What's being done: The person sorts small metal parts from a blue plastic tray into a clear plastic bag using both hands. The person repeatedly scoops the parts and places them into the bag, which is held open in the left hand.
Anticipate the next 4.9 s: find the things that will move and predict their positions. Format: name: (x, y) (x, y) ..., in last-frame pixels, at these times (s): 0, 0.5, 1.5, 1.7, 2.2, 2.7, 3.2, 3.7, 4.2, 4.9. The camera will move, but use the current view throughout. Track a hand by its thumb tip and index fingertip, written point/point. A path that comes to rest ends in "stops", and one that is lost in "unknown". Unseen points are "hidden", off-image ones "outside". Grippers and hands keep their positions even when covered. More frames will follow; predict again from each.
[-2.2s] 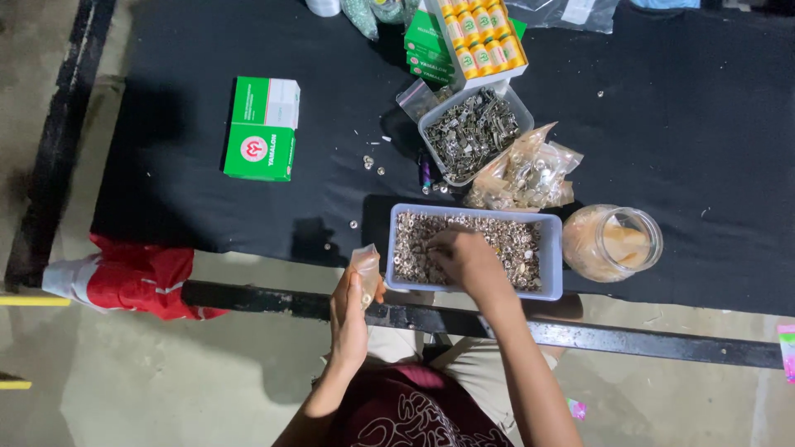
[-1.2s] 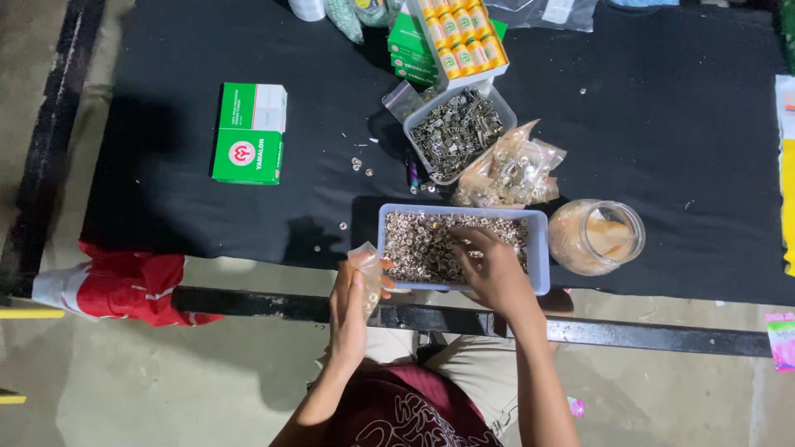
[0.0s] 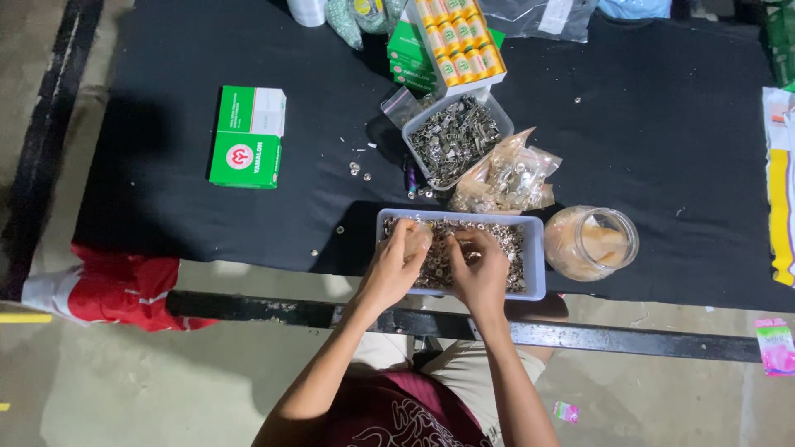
small clear plastic bag: (417, 241) (434, 260) (429, 252) (428, 252) (427, 251) (429, 256) (429, 258) (414, 245) (410, 241) (395, 246)
left hand: (423, 248)/(416, 228) (430, 269)/(437, 248) (437, 257)/(442, 240) (443, 257)/(446, 241) (449, 256)/(443, 241) (449, 264)/(444, 245) (441, 264)/(444, 244) (423, 238)/(426, 222) (426, 235)/(426, 221) (388, 239)/(386, 206)
right hand: (451, 239)/(453, 236) (469, 245)/(472, 241) (455, 248)/(454, 239) (453, 253)/(448, 241) (454, 256)/(449, 243) (447, 260)/(445, 254) (447, 262)/(446, 252) (470, 250)/(463, 233) (458, 235)/(458, 232) (420, 270)/(442, 234)

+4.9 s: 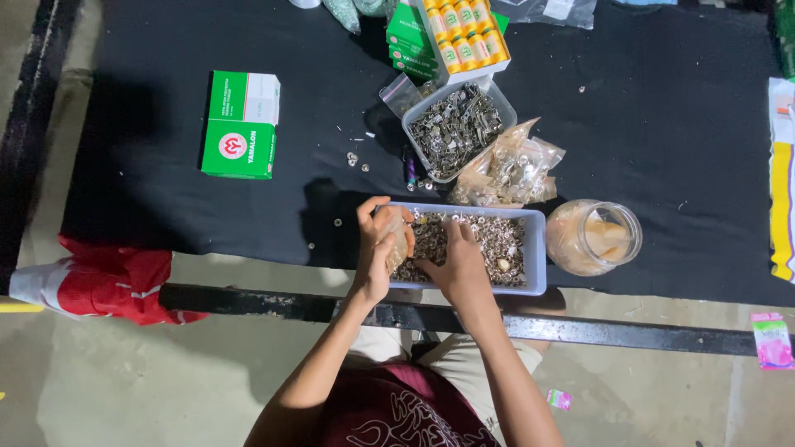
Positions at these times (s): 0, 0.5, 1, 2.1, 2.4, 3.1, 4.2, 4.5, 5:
small clear plastic bag: (395, 242) (406, 240) (430, 260) (426, 247) (425, 246) (429, 255) (431, 256) (430, 256) (424, 244)
left hand: (389, 235)/(386, 201) (421, 245)/(418, 218) (441, 271)/(439, 258) (437, 245)/(439, 237) (438, 243)/(437, 236) (447, 251)/(444, 247) (439, 262)/(441, 242) (443, 263)/(438, 249) (434, 240)/(429, 235)
right hand: (420, 266)/(443, 229) (464, 259)/(461, 231) (469, 257)/(477, 234) (461, 233)/(466, 228) (452, 235)/(452, 221) (455, 248)/(464, 237) (452, 254)/(445, 243) (446, 263)/(444, 254) (449, 242)/(457, 223)

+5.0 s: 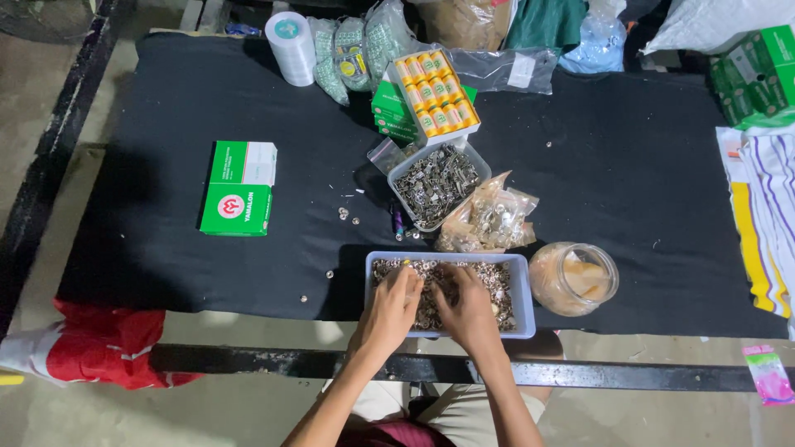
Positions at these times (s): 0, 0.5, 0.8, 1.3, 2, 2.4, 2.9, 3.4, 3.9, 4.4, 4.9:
small clear plastic bag: (411, 288) (410, 289) (411, 288) (413, 294) (410, 291) (414, 294) (417, 302) (404, 289) (387, 285) (411, 298) (407, 297)
left hand: (421, 283)/(416, 280) (427, 292)/(413, 268) (425, 287)/(415, 270) (429, 299)/(412, 271) (429, 290)/(415, 278) (429, 297)/(423, 284) (422, 313)/(422, 276) (426, 288)/(412, 271) (400, 282)/(402, 265) (425, 300)/(426, 283) (425, 293)/(427, 278)
right hand: (434, 285)/(441, 266) (432, 278)/(434, 267) (439, 276)/(439, 271) (449, 287)/(445, 279) (441, 286)/(439, 283) (445, 287)/(442, 282) (419, 297)/(418, 293) (439, 286)/(434, 279) (423, 292)/(426, 285) (432, 293)/(434, 280) (438, 290)/(436, 282)

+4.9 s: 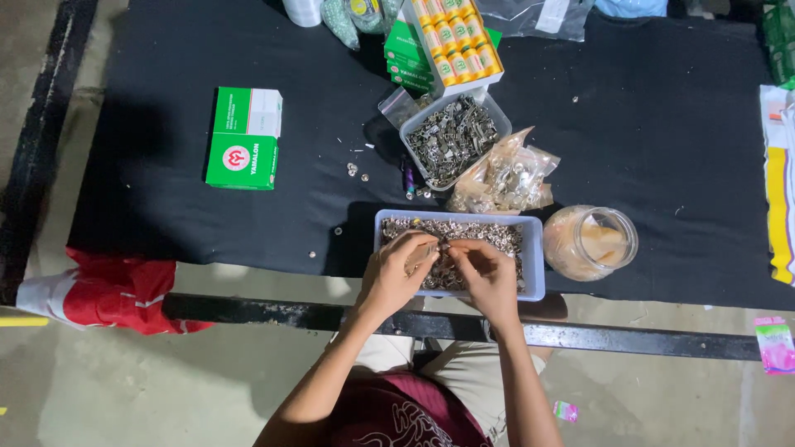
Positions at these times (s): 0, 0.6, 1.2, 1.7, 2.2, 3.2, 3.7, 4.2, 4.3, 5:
small clear plastic bag: (417, 258) (413, 258) (408, 259) (408, 258) (407, 256) (410, 258) (408, 251) (426, 264) (426, 263) (392, 238)
small metal snap fastener: (443, 246) (441, 251) (440, 259) (436, 258) (436, 261) (436, 262) (438, 258) (443, 261) hidden hidden
left hand: (436, 255)/(438, 240) (435, 257)/(440, 246) (434, 263)/(434, 249) (433, 264)/(432, 244) (431, 266)/(429, 248) (429, 268)/(429, 246) (430, 261)/(427, 240) (434, 268)/(435, 251) (434, 264)/(434, 242) (398, 241)/(401, 225)
right hand: (449, 253)/(447, 244) (441, 258)/(442, 245) (438, 265)/(438, 253) (439, 266)/(440, 253) (437, 269)/(437, 256) (438, 270)/(438, 255) (441, 266)/(445, 261) (445, 262)/(449, 259) (444, 264)/(447, 260) (428, 258)/(449, 226)

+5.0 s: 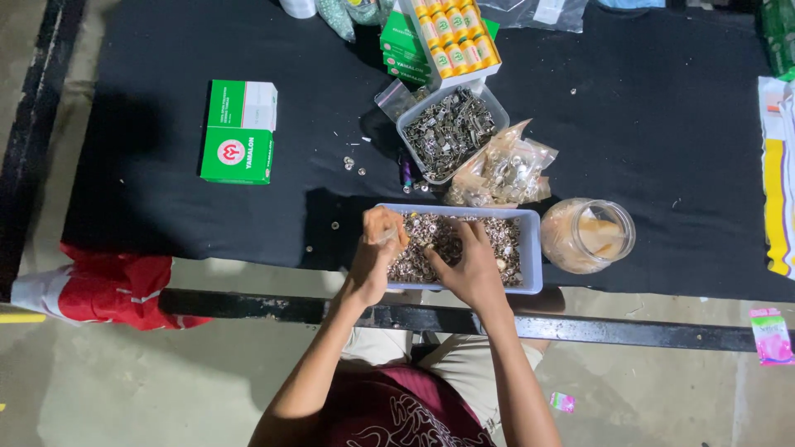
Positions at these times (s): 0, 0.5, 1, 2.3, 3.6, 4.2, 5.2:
small clear plastic bag: (389, 232) (403, 227) (400, 224) (405, 232) (412, 248) (414, 248) (418, 245)
left hand: (395, 236)/(398, 220) (424, 238)/(409, 206) (410, 225)/(402, 205) (399, 218)/(410, 228) (419, 252)/(425, 233) (428, 251)/(427, 231) (434, 253)/(430, 230)
right hand: (426, 252)/(446, 220) (429, 247)/(433, 226) (406, 262)/(438, 225) (403, 258)/(409, 252) (441, 245)/(439, 237) (446, 244)/(445, 237) (443, 246)/(433, 236)

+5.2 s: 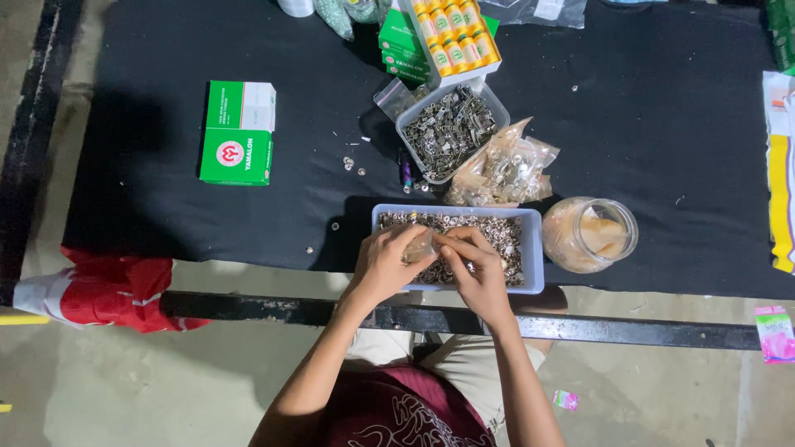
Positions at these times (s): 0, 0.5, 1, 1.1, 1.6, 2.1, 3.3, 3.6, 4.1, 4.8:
small clear plastic bag: (419, 246) (418, 235) (416, 232) (416, 236) (408, 239) (342, 255) (356, 260) (358, 262) (356, 261) (351, 264)
left hand: (435, 253)/(431, 230) (426, 234)/(424, 228) (424, 233)/(423, 226) (424, 233)/(421, 222) (414, 232)/(419, 221) (345, 255)/(336, 217) (367, 267)/(359, 244) (367, 268)/(358, 245) (367, 266)/(358, 244) (358, 265)/(349, 244)
right hand: (443, 247)/(434, 236) (439, 247)/(445, 224) (431, 249)/(431, 232) (436, 242)/(433, 229) (452, 240)/(439, 225) (481, 256)/(485, 245) (427, 245)/(425, 232) (434, 239)/(432, 232) (449, 237)/(450, 225) (446, 237)/(450, 232)

